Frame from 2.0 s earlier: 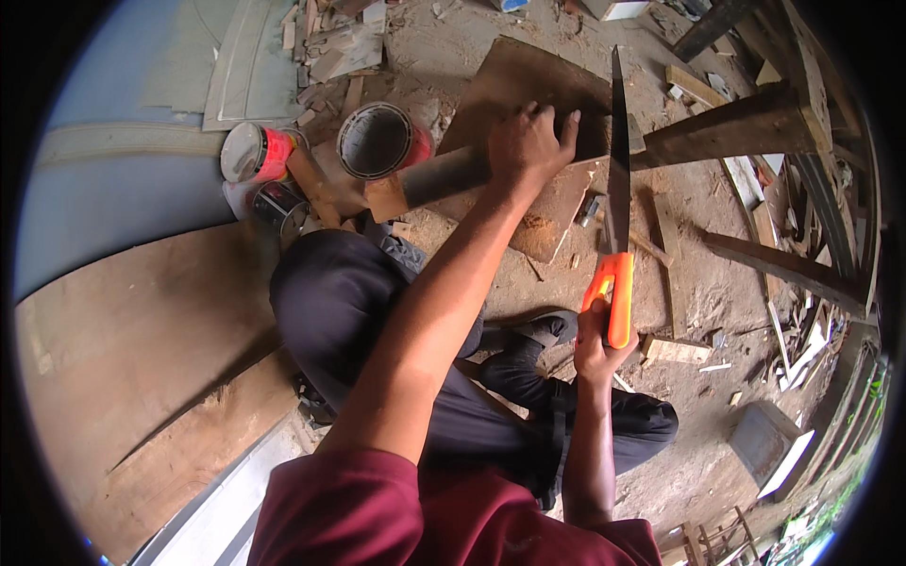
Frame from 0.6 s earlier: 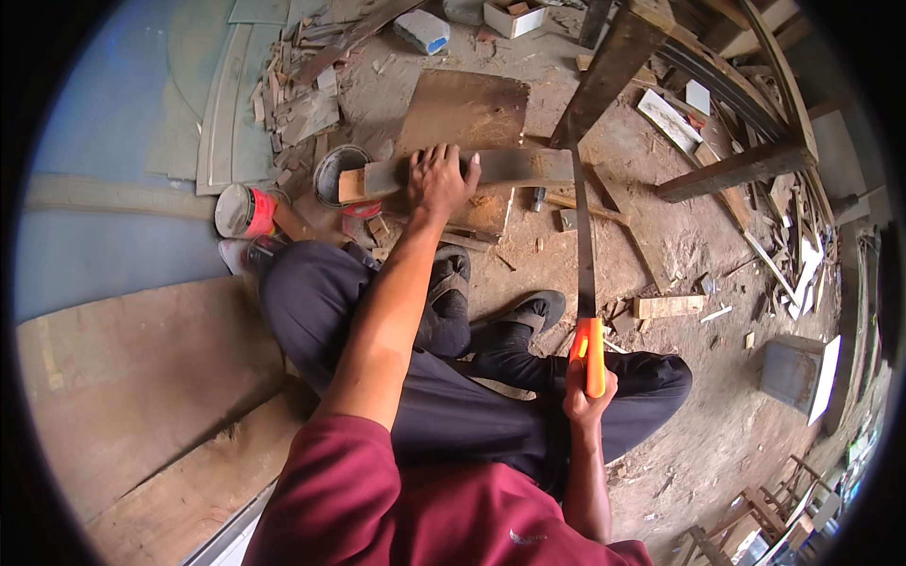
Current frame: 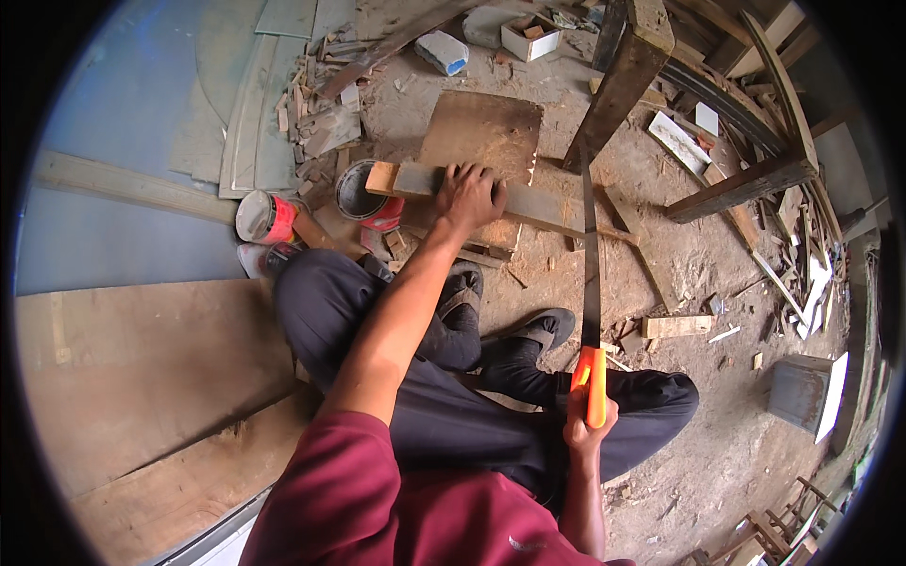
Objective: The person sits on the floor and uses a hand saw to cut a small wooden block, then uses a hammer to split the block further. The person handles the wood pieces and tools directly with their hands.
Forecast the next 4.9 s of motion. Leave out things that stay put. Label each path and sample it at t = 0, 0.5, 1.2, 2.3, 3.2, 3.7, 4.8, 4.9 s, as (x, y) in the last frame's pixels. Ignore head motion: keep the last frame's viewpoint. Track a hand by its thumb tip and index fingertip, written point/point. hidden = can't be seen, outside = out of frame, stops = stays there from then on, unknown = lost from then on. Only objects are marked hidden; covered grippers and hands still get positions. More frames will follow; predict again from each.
hand saw with orange handle: (592, 294) (595, 250) (594, 255) (616, 287) (622, 311) (650, 330) (579, 280) (570, 282)
long wooden block with notched end: (481, 197) (475, 150) (475, 149) (488, 178) (501, 209) (391, 127) (390, 145) (388, 146)
left hand: (502, 186)/(491, 180) (494, 140)/(486, 137) (494, 138)/(489, 130) (535, 197)/(495, 155) (541, 236)/(516, 187) (386, 101)/(374, 126) (308, 97)/(410, 87) (309, 102)/(410, 93)
right hand: (575, 390)/(576, 399) (587, 352)/(582, 365) (593, 360)/(586, 381) (595, 404)/(588, 404) (596, 417)/(589, 418) (615, 430)/(601, 441) (575, 400)/(565, 404) (570, 400)/(560, 411)

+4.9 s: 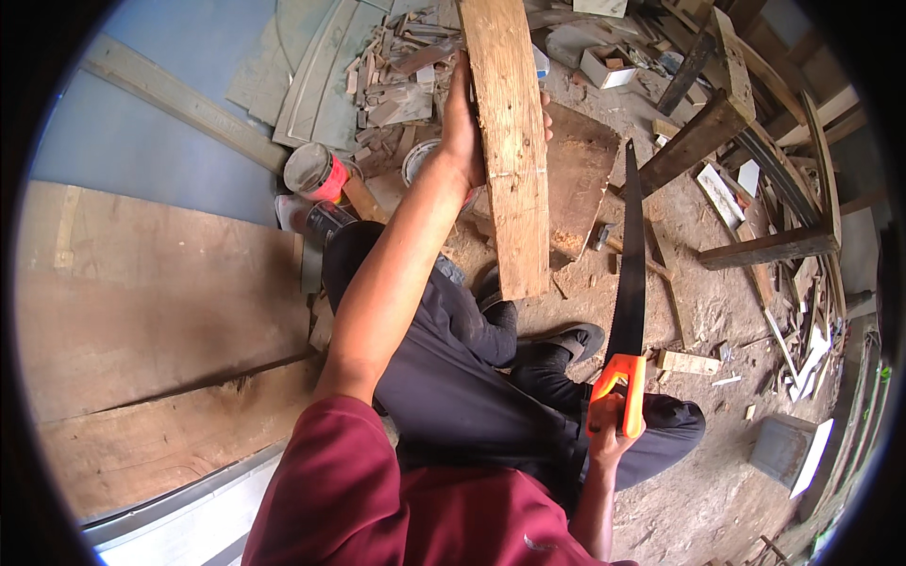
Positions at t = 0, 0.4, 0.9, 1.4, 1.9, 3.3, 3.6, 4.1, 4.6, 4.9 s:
hand saw with orange handle: (630, 294) (636, 292) (637, 292) (640, 298) (659, 315) (655, 301) (651, 277) (653, 263) (646, 273) (643, 270)
long wooden block with notched end: (510, 127) (512, 129) (512, 130) (501, 123) (499, 194) (562, 178) (567, 164) (558, 151) (566, 148) (577, 138)
left hand: (448, 60)/(538, 87) (450, 64)/(541, 88) (452, 65)/(540, 88) (515, 125)/(487, 133) (537, 195)/(499, 164) (588, 210)/(580, 164) (593, 198)/(583, 152) (592, 181)/(578, 137) (609, 159)/(594, 133) (623, 152)/(614, 143)
right hand: (612, 403)/(599, 412) (613, 399)/(600, 411) (614, 401)/(606, 410) (619, 396)/(605, 411) (633, 411)/(619, 423) (633, 396)/(628, 402) (634, 374)/(632, 375) (644, 363)/(632, 368) (618, 357)/(621, 366) (619, 361)/(619, 370)

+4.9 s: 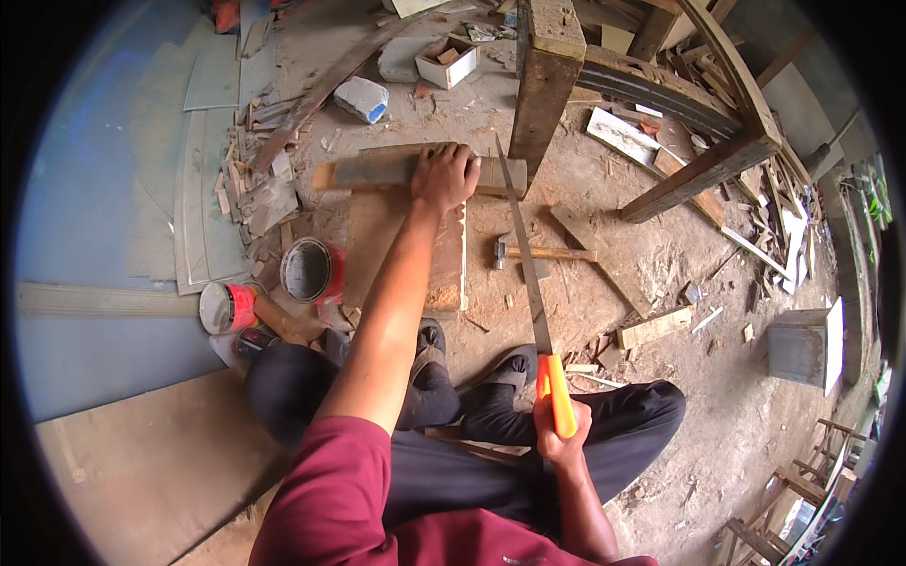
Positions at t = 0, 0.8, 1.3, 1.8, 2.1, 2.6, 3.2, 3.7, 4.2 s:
hand saw with orange handle: (534, 294) (563, 310) (548, 315) (551, 273) (558, 282) (562, 316) (547, 297) (544, 280) (551, 315)
long wooden block with notched end: (422, 173) (431, 210) (420, 207) (418, 167) (420, 168) (433, 221) (428, 182) (427, 171) (427, 208)
left hand: (476, 161)/(465, 155) (483, 200)/(472, 192) (457, 177)/(446, 181) (456, 150)/(446, 152) (457, 147)/(444, 149) (459, 216)/(432, 195) (452, 162)/(427, 157) (448, 159)/(431, 153) (426, 151)/(393, 146)
right hand: (537, 404)/(542, 412) (558, 414)/(562, 423) (552, 421)/(553, 425) (555, 387)/(560, 383) (565, 399)/(564, 402) (563, 425)/(562, 432) (554, 408)/(556, 411) (556, 401)/(555, 398) (556, 438)/(555, 435)

